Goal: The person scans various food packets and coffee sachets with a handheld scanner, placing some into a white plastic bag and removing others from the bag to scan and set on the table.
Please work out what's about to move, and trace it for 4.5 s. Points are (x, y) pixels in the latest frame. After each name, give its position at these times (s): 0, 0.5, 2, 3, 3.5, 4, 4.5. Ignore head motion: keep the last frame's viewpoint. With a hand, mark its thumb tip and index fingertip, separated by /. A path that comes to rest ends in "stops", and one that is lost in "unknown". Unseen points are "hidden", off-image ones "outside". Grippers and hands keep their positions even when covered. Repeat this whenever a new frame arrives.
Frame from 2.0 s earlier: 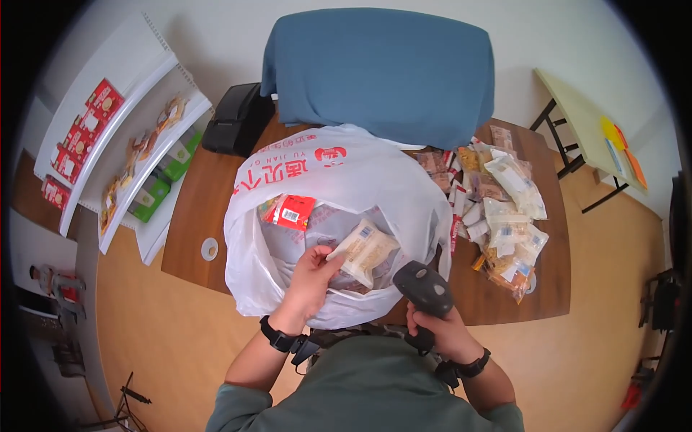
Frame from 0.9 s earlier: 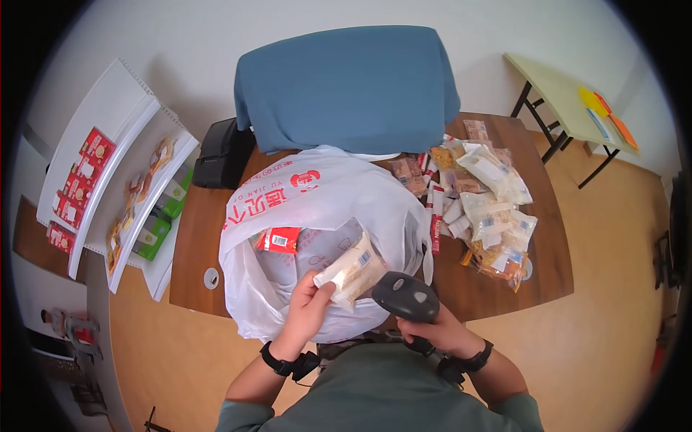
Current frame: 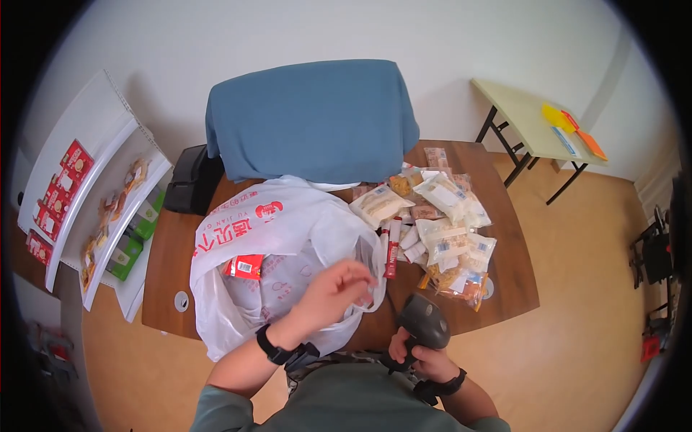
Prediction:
black handheld barcode scanner: (424, 323) (397, 326) (425, 320) (394, 327) (396, 327) (362, 340) (405, 331)
red snack packet: (244, 267) (252, 267) (343, 270) (389, 210) stops
pale snack packet with white label: hidden hidden hidden hidden hidden (284, 305) (339, 325)
left hand: (356, 278)/(360, 269) (257, 272)/(237, 253) (311, 265)/(322, 258) (254, 267)/(249, 258) (258, 250)/(266, 255) (276, 334)/(276, 337) (313, 337)/(321, 339)
right hand: (416, 351)/(402, 335) (393, 356)/(380, 340) (416, 351)/(400, 337) (389, 356)/(378, 342) (393, 357)/(380, 342) (365, 366)/(356, 352) (391, 360)/(383, 336)

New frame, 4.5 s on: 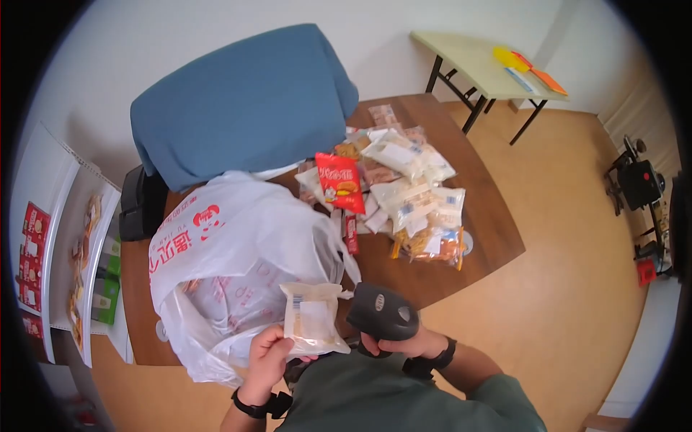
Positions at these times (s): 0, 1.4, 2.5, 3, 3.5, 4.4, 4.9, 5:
black handheld barcode scanner: (383, 313) (376, 308) (381, 305) (377, 305) (342, 335) (419, 273) (412, 274) (412, 274)
pale snack packet with white label: (314, 319) (335, 159) stops
clear bag of yellow candies: hidden hidden (227, 298) (244, 303) (276, 317) (356, 173) stops
left hand: (288, 339)/(297, 339) (198, 295)/(187, 283) (241, 330)/(235, 330) (226, 319)/(216, 285) (249, 322)/(283, 308) (359, 188)/(365, 178) (294, 318)/(294, 307) (246, 305)/(237, 294)
right hand: (375, 348)/(360, 324) (379, 338)/(363, 323) (385, 335)/(368, 321) (381, 335)/(364, 321) (349, 355)/(339, 333) (419, 293)/(403, 282) (411, 298)/(396, 286) (410, 297)/(396, 285)

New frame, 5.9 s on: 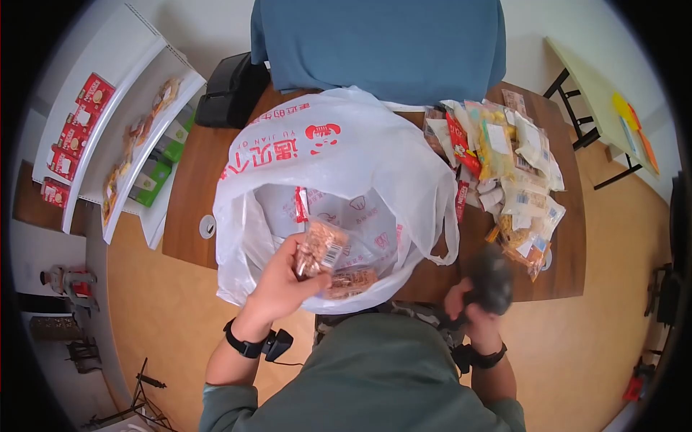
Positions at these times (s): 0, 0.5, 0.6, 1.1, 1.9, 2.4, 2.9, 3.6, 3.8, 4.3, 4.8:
black handheld barcode scanner: (489, 281) (459, 286) (484, 286) (522, 291) (503, 291) (474, 291) (428, 292) (508, 291) (514, 300) (515, 281) (511, 282)
white plastic bag with red print: (333, 200) (333, 200) (333, 200) (333, 200) (333, 200) (333, 200) (333, 200) (333, 200) (333, 200) (333, 200) (319, 196)
clear packet of brown snacks: (321, 248) (371, 266) (386, 265) (471, 237) stops
red coffee stick sachet: (301, 204) (301, 204) (301, 204) (301, 204) (301, 204) (303, 218) (369, 272) (480, 237) stops
left hand: (327, 276)/(317, 240) (371, 294)/(376, 246) (380, 294)/(393, 239) (462, 276)/(464, 225) (328, 227)/(322, 216) (298, 237)/(293, 224) (347, 300)/(362, 277) (467, 294)/(468, 264) (452, 299)/(459, 280) (304, 235)/(306, 220) (244, 180)/(242, 165)
right hand: (476, 304)/(471, 289) (433, 313)/(437, 288) (455, 310)/(455, 286) (508, 310)/(499, 288) (488, 312)/(480, 289) (455, 321)/(445, 297) (415, 324)/(415, 299) (493, 311)/(486, 288) (497, 314)/(489, 294) (505, 291)/(496, 277) (498, 292)/(493, 270)

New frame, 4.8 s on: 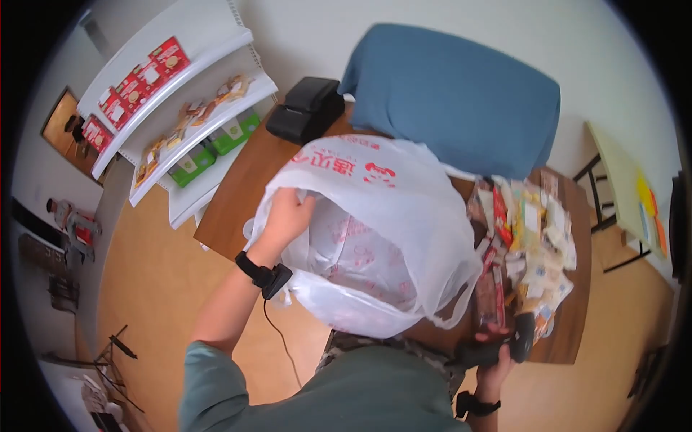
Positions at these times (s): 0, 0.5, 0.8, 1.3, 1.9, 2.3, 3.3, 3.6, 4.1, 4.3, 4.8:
black handheld barcode scanner: (518, 339) (516, 341) (517, 342) (516, 340) (444, 354) (491, 366) (512, 347) (515, 347) (514, 343) (509, 341) (453, 333)
white plastic bag with red print: (368, 232) (373, 235) (373, 235) (373, 235) (373, 235) (373, 235) (373, 235) (373, 235) (377, 237) (381, 239) (355, 232)
clear packet of brown snacks: hidden hidden hidden hidden (398, 302) (435, 326) (501, 284) stops
left hand: (312, 199)/(312, 184) (355, 181)/(356, 166) (379, 183)/(381, 167) (377, 213)/(379, 194) (383, 326)/(394, 284) (428, 342)/(450, 308) (377, 222)/(378, 213) (406, 214)/(407, 204) (418, 200)/(421, 193) (402, 191)/(405, 185) (287, 194)/(286, 172)
right hand: (506, 346)/(504, 328) (503, 348)/(500, 331) (501, 350)/(500, 332) (502, 350)/(499, 333) (427, 381)/(432, 355) (463, 386)/(459, 361) (500, 365)/(491, 343) (501, 363)/(492, 342) (501, 359)/(492, 339) (494, 352)/(490, 333) (441, 355)/(446, 309)

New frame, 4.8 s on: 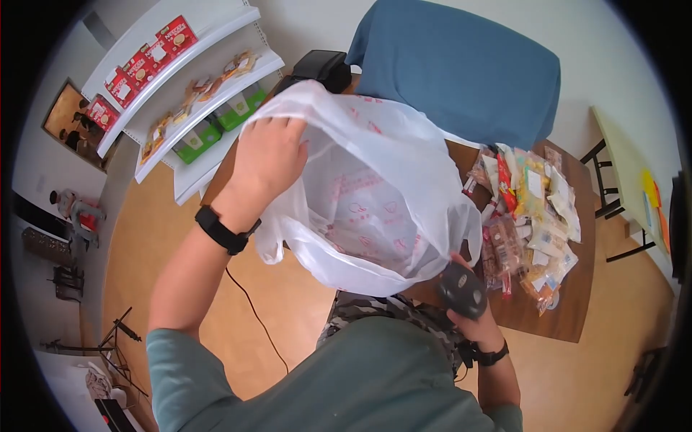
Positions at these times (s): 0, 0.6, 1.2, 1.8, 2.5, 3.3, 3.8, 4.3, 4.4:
black handheld barcode scanner: (462, 291) (592, 289) (486, 257) (565, 228) (552, 254) (509, 315) (530, 285) stops
white plastic bag with red print: (362, 192) (362, 166) (382, 155) (404, 175) (389, 185) (371, 182) (367, 174) (363, 180) (363, 180)
left hand: (297, 148)/(297, 127) (271, 95)/(300, 66) (349, 75)/(396, 20) (378, 198)/(387, 186) (402, 185)/(405, 149) (396, 242)/(392, 218) (327, 217)/(333, 184) (329, 211)/(338, 191) (329, 205)/(335, 192)
right hand: (449, 313)/(453, 266) (588, 307)/(588, 249) (485, 289)/(475, 216) (550, 245)/(565, 194) (553, 301)/(529, 230) (490, 343)/(496, 315) (523, 313)/(508, 287) (524, 309)/(507, 281) (526, 308)/(509, 280)

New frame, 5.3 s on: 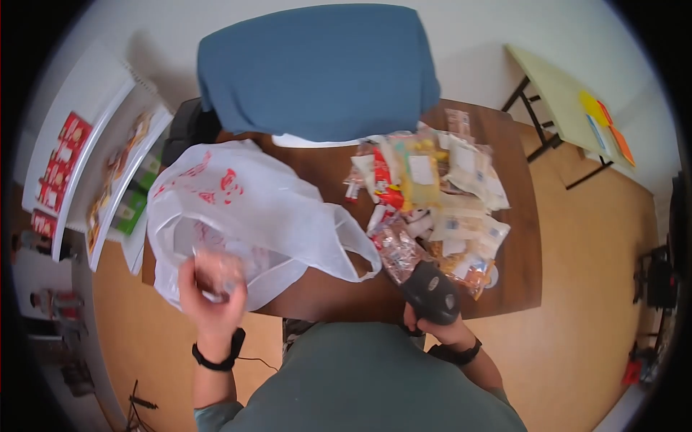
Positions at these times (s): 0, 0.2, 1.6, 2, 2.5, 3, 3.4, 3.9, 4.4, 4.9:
black handheld barcode scanner: (430, 294) (421, 308) (433, 320) (437, 306) (475, 290) (443, 296) (439, 303) (457, 299) (447, 317) (421, 326)
clear packet of brown snacks: (398, 247) (398, 247) (398, 247) (398, 247) (398, 247) (398, 247) (398, 247) (398, 247) (405, 254) (396, 264)
clear packet of brown biscuits: (218, 272) (337, 276) (424, 232) (424, 232) (433, 234) (407, 251) (291, 299) (227, 253) (228, 264) (228, 264)
left hand: (242, 275)/(209, 258) (318, 293)/(307, 255) (350, 316)/(349, 310) (352, 315)/(350, 308) (411, 257)/(422, 222) (381, 277)/(390, 243) (288, 313)/(267, 293) (232, 268)/(205, 250) (376, 283)/(398, 267) (377, 285)/(386, 252)
right hand: (415, 329)/(409, 298) (409, 334)/(408, 306) (421, 354)/(409, 311) (424, 335)/(416, 304) (468, 312)/(452, 297) (426, 324)/(424, 305) (425, 337)/(408, 303) (446, 331)/(431, 308) (434, 346)/(421, 321) (395, 348)/(399, 322)

